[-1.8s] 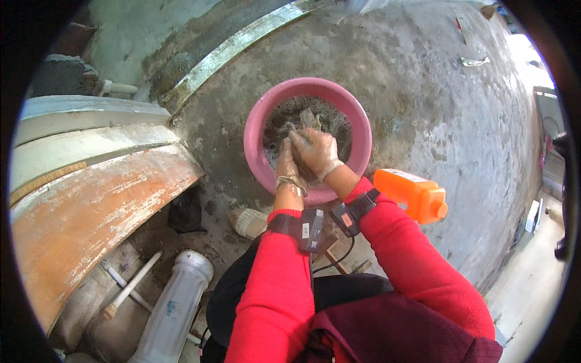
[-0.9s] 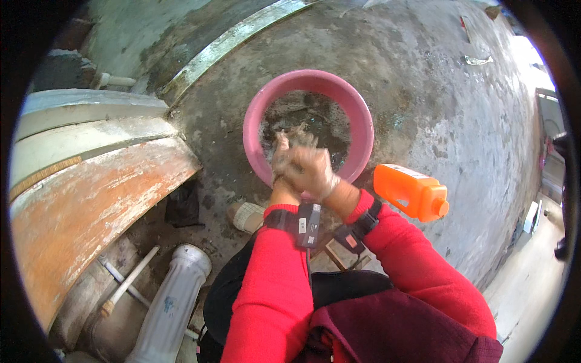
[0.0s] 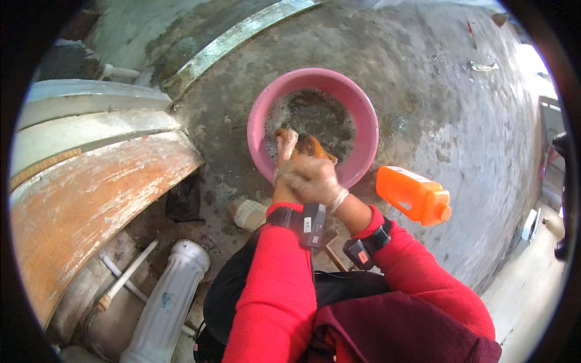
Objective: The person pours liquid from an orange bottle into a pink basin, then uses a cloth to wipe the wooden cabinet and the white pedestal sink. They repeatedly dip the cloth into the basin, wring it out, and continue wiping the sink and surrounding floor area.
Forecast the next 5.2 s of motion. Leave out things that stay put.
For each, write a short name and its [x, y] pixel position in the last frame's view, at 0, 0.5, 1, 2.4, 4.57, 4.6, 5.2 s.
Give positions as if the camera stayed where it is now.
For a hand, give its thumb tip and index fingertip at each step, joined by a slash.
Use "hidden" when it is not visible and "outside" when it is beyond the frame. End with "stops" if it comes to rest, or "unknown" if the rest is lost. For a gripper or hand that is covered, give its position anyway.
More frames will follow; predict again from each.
orange cleaning cloth: [310, 150] [315, 133] [304, 150] [296, 139] [309, 145] stops
left hand: [286, 130]/[299, 129] [296, 131]/[290, 131] [288, 132]/[298, 133] [285, 146]/[277, 143] [302, 141]/[293, 138] [301, 143]/[292, 139] [301, 123]/[314, 124]
right hand: [286, 177]/[288, 170] [334, 114]/[335, 109] [294, 175]/[293, 169] [326, 135]/[332, 124] [326, 130]/[328, 128] [327, 134]/[328, 131] [301, 128]/[306, 133]

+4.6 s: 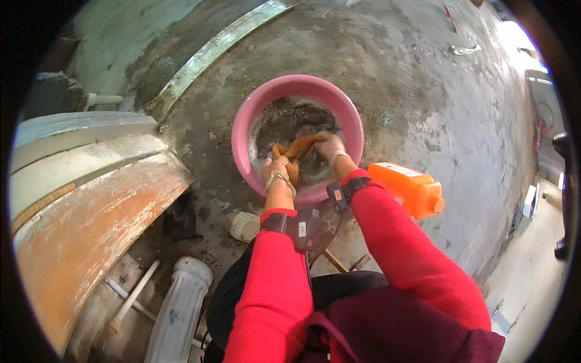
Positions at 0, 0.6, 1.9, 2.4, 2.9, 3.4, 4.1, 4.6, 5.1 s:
orange cleaning cloth: [294, 152] [295, 156] [325, 136] [334, 150] [322, 152] [327, 149] [324, 153] [299, 151] [295, 157]
left hand: [286, 151]/[277, 149] [283, 132]/[296, 131] [320, 138]/[312, 133] [309, 137]/[305, 123] [318, 154]/[335, 138] [337, 184]/[350, 170] [334, 194]/[329, 152] [266, 141]/[263, 138] [278, 135]/[265, 137]
right hand: [311, 139]/[312, 135] [283, 138]/[289, 142] [332, 113]/[335, 125] [364, 149]/[358, 157] [349, 140]/[310, 152] [355, 116]/[318, 120] [345, 112]/[324, 109] [336, 114]/[317, 108] [330, 135]/[318, 135]

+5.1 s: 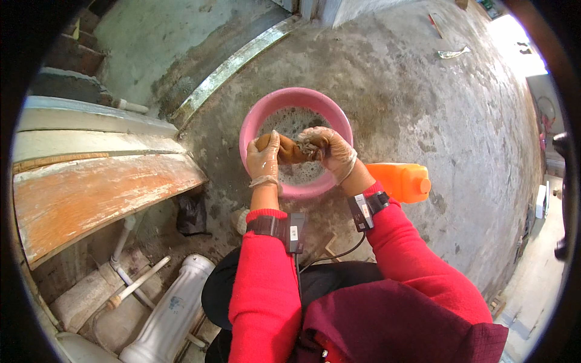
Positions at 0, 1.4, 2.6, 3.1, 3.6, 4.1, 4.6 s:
orange cleaning cloth: [290, 150] [308, 134] [313, 138] [314, 139] [296, 156] [286, 159] [289, 127]
left hand: [275, 131]/[267, 136] [337, 170]/[341, 162] [312, 137]/[312, 123] [319, 117]/[321, 113] [301, 131]/[308, 123] [305, 141]/[307, 132] [263, 113]/[281, 109]
right hand: [317, 129]/[308, 130] [324, 120]/[302, 128] [313, 121]/[320, 120] [312, 132]/[315, 133] [282, 167]/[282, 166] [279, 175]/[279, 173] [306, 94]/[314, 89]

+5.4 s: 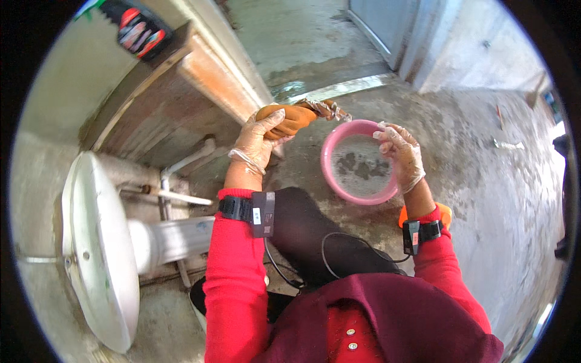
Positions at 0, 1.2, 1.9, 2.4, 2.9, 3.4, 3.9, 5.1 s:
orange cleaning cloth: [292, 118] [219, 195] [209, 201] [206, 206] [197, 188] [207, 206] [199, 186] [223, 54]
left hand: [278, 112]/[283, 107] [214, 211]/[218, 203] [197, 201]/[200, 192] [188, 203]/[190, 196] [179, 204]/[178, 201] [186, 201]/[187, 197] [180, 200]/[185, 197] [211, 207]/[219, 202]
right hand: [389, 129]/[383, 125] [221, 193]/[211, 182] [208, 195]/[214, 193] [211, 196]/[212, 198] [228, 150]/[219, 150] [216, 211]/[210, 207] [198, 205]/[193, 192] [214, 51]/[205, 55]

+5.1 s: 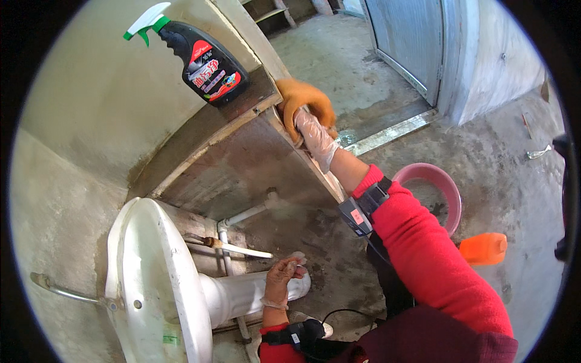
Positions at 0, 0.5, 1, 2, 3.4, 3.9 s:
orange cleaning cloth: [304, 104] [299, 95] [315, 130] [326, 155] [323, 153] [344, 194]
left hand: [291, 263]/[297, 258] [299, 270]/[304, 267] [307, 275]/[310, 270] [316, 275]/[317, 267] [321, 287]/[319, 278] [325, 289]/[322, 281]
right hand: [297, 100]/[282, 104] [283, 100]/[274, 109] [312, 139]/[307, 139] [313, 161]/[317, 164] [296, 160]/[293, 145] [332, 199]/[335, 184]

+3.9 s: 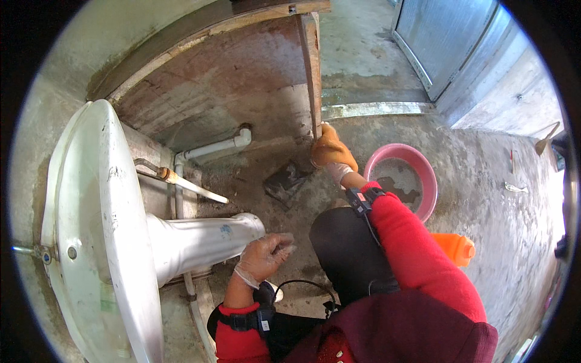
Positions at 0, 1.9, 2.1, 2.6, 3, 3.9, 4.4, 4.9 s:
orange cleaning cloth: [331, 150] [324, 121] [329, 139] [321, 102] [328, 141] [328, 144] [328, 156] [316, 179]
left hand: [293, 251]/[290, 241] [286, 253]/[287, 243] [287, 252]/[288, 243] [285, 258]/[285, 248] [286, 261]/[287, 249] [280, 266]/[288, 255] [293, 267]/[289, 262] [275, 262]/[267, 260]
right hand: [316, 151]/[324, 135] [311, 120]/[310, 116] [316, 133]/[313, 131] [313, 90]/[311, 94] [321, 127]/[317, 132] [311, 133]/[316, 134] [309, 148]/[313, 142] [293, 190]/[280, 172]

